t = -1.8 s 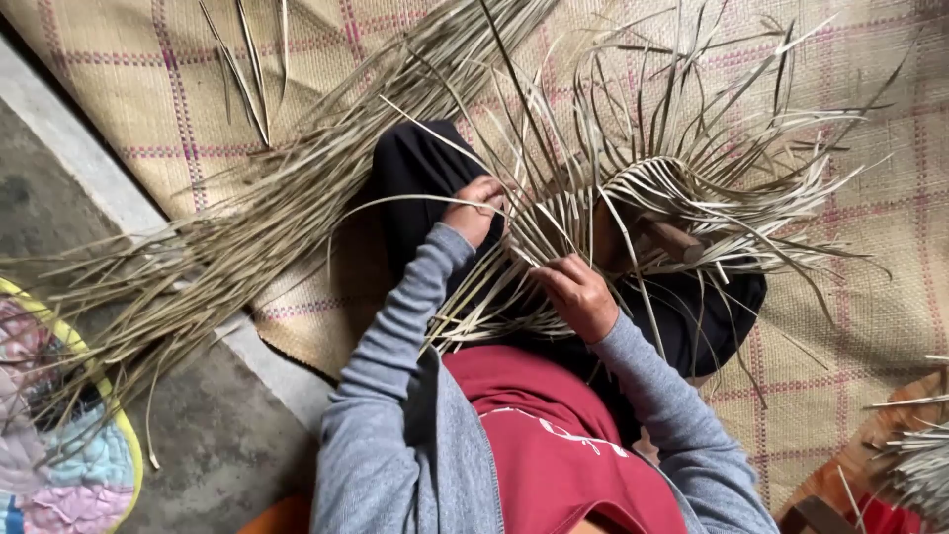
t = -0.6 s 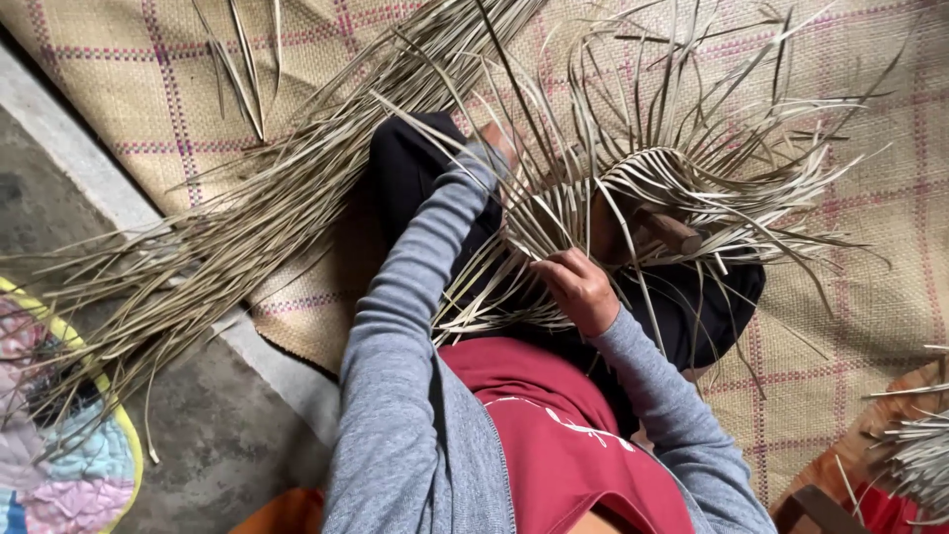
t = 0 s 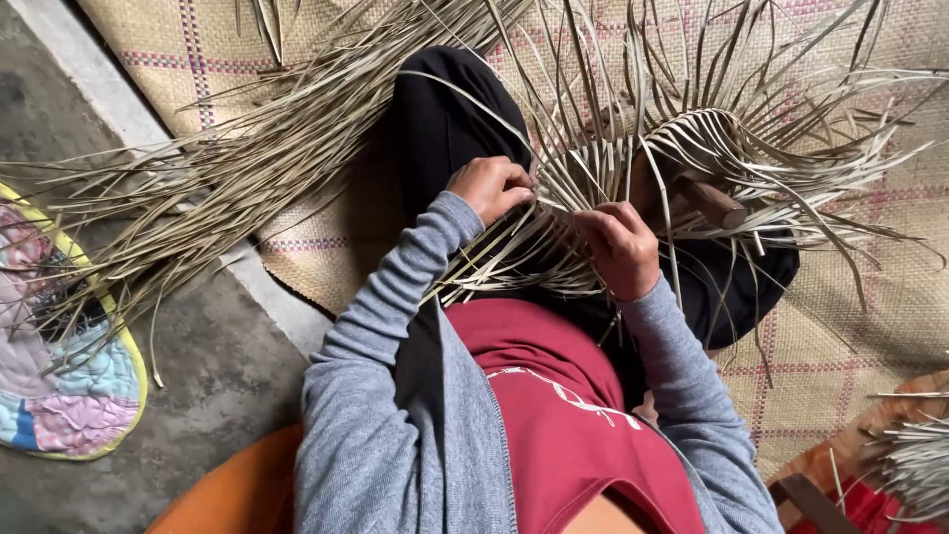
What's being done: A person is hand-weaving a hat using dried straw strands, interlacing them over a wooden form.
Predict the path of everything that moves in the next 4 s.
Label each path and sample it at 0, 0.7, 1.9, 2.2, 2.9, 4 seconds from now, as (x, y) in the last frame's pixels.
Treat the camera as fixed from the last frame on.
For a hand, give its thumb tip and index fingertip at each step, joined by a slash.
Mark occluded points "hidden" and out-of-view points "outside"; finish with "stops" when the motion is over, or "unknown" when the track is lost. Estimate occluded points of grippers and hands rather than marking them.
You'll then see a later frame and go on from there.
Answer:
partly woven straw hat: (641, 178) (638, 177) (643, 181) (647, 180) (643, 178) (634, 205)
left hand: (529, 195)/(527, 189) (523, 195)/(530, 193) (536, 162)/(546, 149) (606, 133)/(614, 107) (531, 150)/(524, 188) (584, 95)/(598, 94)
right hand: (586, 217)/(575, 214) (542, 214)/(543, 202) (565, 215)/(559, 209) (569, 217)/(563, 206) (571, 222)/(561, 215) (623, 48)/(625, 40)

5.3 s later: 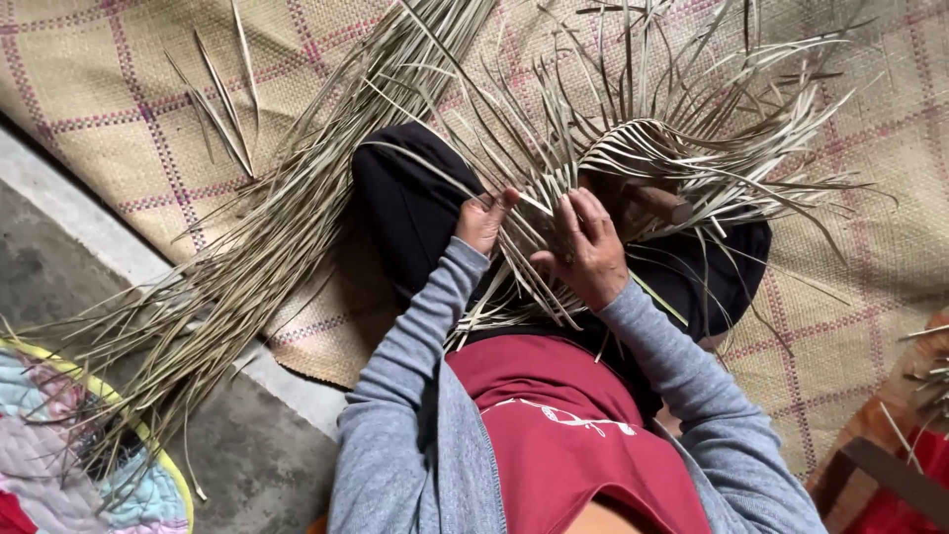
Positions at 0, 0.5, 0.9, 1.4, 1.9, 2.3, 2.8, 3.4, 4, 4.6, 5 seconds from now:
left hand: (514, 191)/(511, 196) (514, 169)/(522, 180) (506, 173)/(515, 183) (505, 185)/(507, 202) (541, 197)/(536, 192) (566, 171)/(517, 169) (573, 168)/(555, 155) (571, 155)/(537, 146) (579, 176)/(558, 170) (482, 97)/(482, 79) (506, 208)/(502, 202)
right hand: (526, 254)/(560, 198) (556, 258)/(593, 181) (584, 249)/(612, 180) (579, 225)/(581, 187) (530, 255)/(584, 172) (519, 267)/(562, 194) (562, 175)/(573, 136) (483, 218)/(487, 222) (475, 247)/(470, 247) (463, 255)/(463, 250) (448, 252)/(455, 255)

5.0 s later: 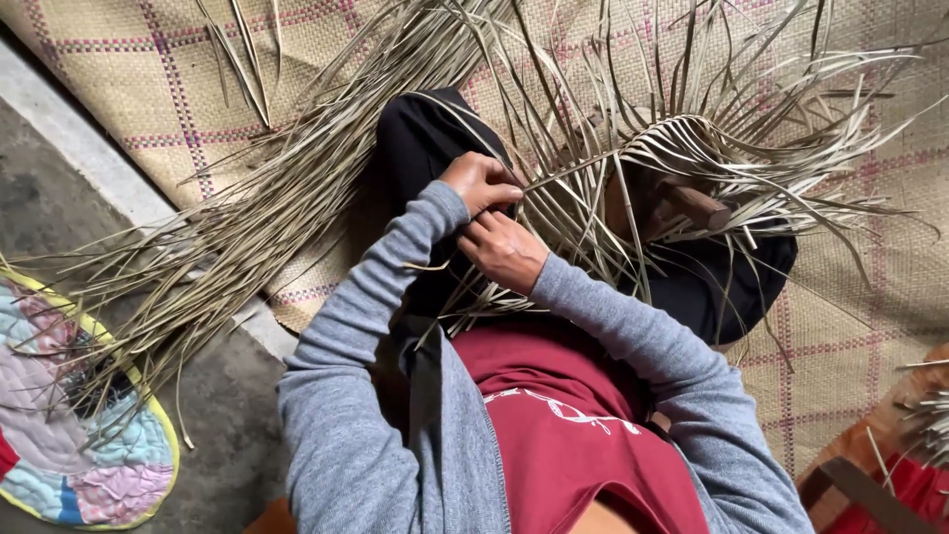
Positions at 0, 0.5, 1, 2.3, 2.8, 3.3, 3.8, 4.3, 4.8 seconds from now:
right hand: (463, 237)/(469, 241) (448, 386)/(459, 384) (521, 189)/(530, 183) (531, 189)/(544, 180) (622, 202)/(624, 195) (571, 200)/(574, 174) (552, 192)/(549, 165) (531, 181)/(529, 183) (519, 220)/(523, 210)

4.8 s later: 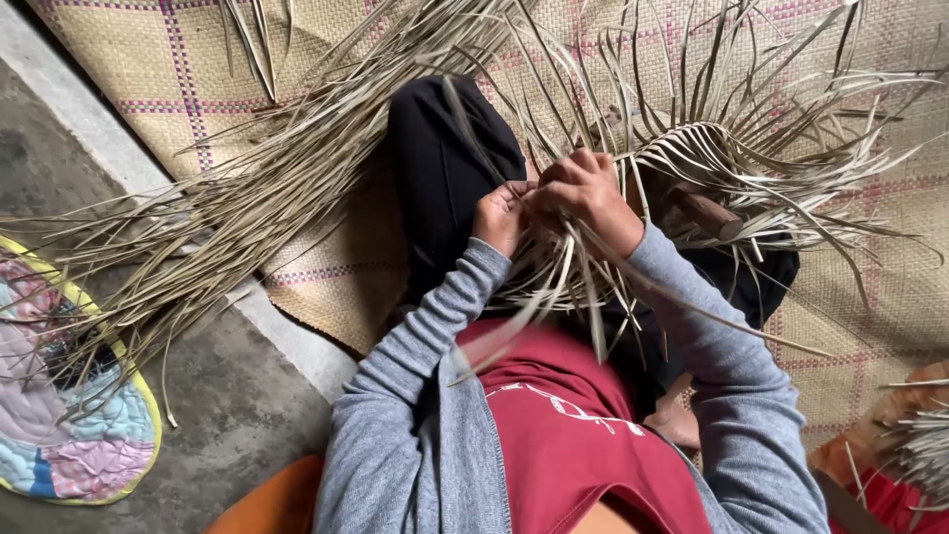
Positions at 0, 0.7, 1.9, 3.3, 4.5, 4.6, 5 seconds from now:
right hand: (532, 212)/(536, 203) (554, 213)/(547, 210) (553, 169)/(560, 165) (556, 197)/(562, 201) (571, 190)/(564, 189) (566, 170)/(568, 174) (553, 160)/(565, 155)

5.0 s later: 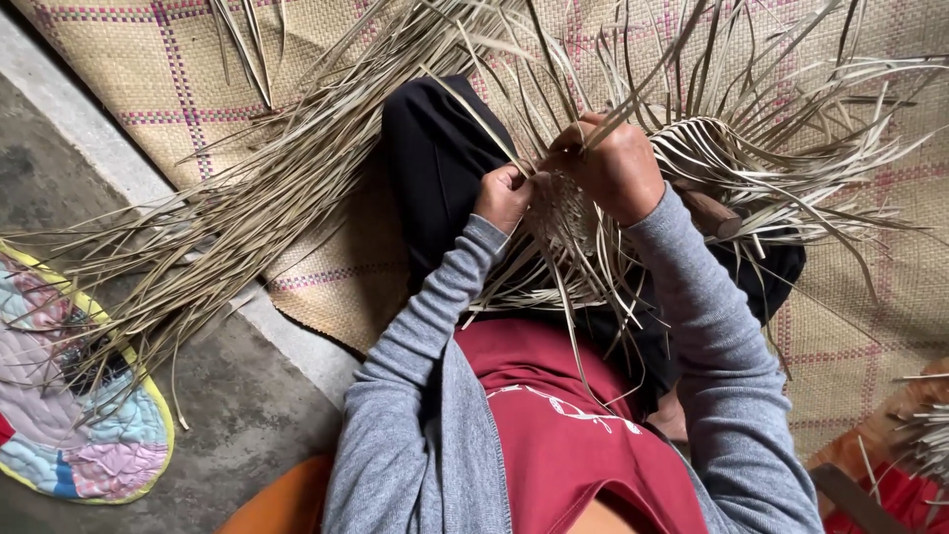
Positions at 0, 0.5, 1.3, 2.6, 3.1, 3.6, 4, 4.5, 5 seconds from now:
left hand: (544, 176)/(543, 181) (553, 177)/(545, 183) (550, 179)/(553, 182) (549, 188)/(549, 180) (549, 172)/(542, 167) (562, 175)/(559, 167) (558, 174)/(549, 166) (548, 174)/(549, 166) (570, 169)/(566, 159)
right hand: (548, 155)/(560, 149) (563, 204)/(563, 203) (551, 157)/(552, 149) (548, 138)/(559, 146) (575, 187)/(579, 195) (586, 198)/(577, 189) (584, 190)/(576, 180) (566, 149)/(573, 147) (592, 180)/(585, 172)

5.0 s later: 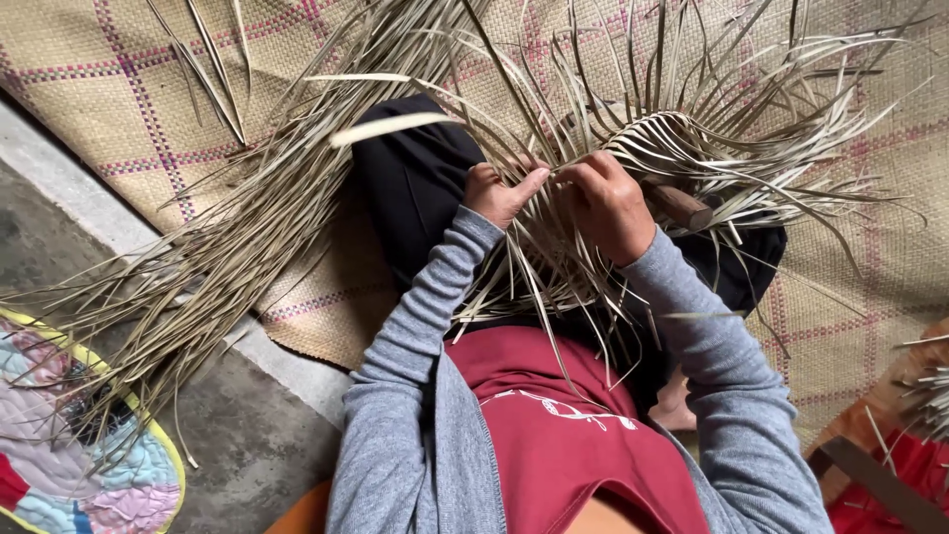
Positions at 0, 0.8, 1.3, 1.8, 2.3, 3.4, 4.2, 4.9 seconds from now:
right hand: (568, 185)/(560, 178) (565, 191)/(558, 187) (570, 197)/(560, 185) (570, 179)/(559, 171) (544, 123)/(553, 129) (579, 181)/(568, 176) (578, 174)/(577, 163) (540, 125)/(542, 133)

